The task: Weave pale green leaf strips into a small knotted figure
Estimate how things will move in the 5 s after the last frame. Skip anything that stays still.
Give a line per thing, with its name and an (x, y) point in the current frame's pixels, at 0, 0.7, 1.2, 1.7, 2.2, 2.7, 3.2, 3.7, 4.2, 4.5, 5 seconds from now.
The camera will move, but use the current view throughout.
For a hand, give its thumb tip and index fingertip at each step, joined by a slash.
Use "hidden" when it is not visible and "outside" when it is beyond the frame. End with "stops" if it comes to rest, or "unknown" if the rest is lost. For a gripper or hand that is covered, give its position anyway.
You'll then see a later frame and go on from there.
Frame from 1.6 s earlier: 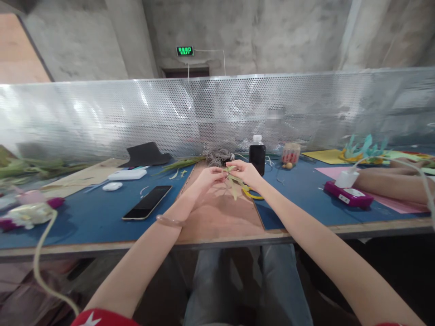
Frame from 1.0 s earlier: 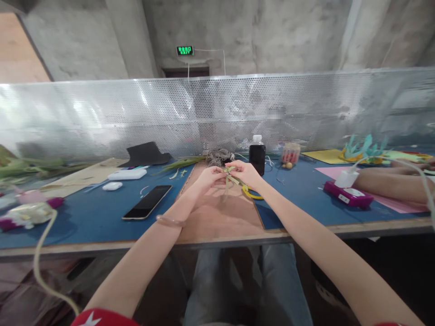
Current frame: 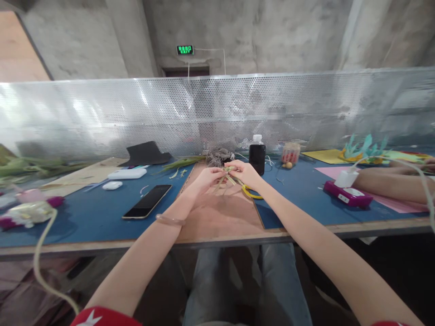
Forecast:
left hand: (226, 172)/(228, 174) (226, 171)/(227, 174) (226, 171)/(227, 173) (221, 167)/(224, 167) (220, 169)/(223, 169) (222, 169)/(225, 170) (224, 170)/(226, 172) (223, 168)/(224, 170) (220, 167)/(220, 169) (223, 169)/(222, 172) (228, 174)/(227, 177)
right hand: (228, 170)/(225, 166) (227, 170)/(224, 165) (228, 169)/(225, 165) (228, 178)/(223, 173) (220, 181)/(220, 181) (227, 167)/(228, 168) (229, 166)/(229, 167) (228, 166)/(228, 166) (226, 172)/(224, 171) (227, 171)/(228, 171) (230, 174)/(230, 175)

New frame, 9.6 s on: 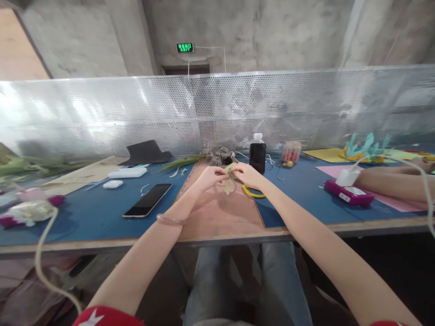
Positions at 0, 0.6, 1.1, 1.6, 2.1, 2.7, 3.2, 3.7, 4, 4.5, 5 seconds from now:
right hand: (230, 171)/(229, 172) (230, 172)/(229, 173) (230, 170)/(233, 174) (229, 168)/(231, 170) (229, 167)/(230, 168) (229, 166)/(229, 167) (231, 164)/(231, 165) (233, 162)/(232, 163) (234, 159)/(231, 159) (230, 166)/(229, 168) (230, 166)/(230, 166)

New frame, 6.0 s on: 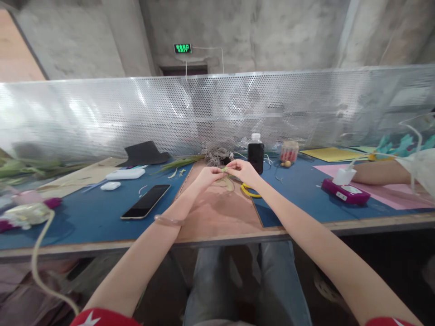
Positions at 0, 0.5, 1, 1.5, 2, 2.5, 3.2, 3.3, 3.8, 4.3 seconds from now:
left hand: (225, 172)/(225, 175) (227, 175)/(226, 177) (225, 169)/(229, 171) (226, 171)/(228, 173) (224, 168)/(226, 172) (221, 164)/(224, 169) (219, 164)/(222, 167) (219, 163)/(222, 166) (220, 163)/(222, 166) (211, 157)/(212, 159)

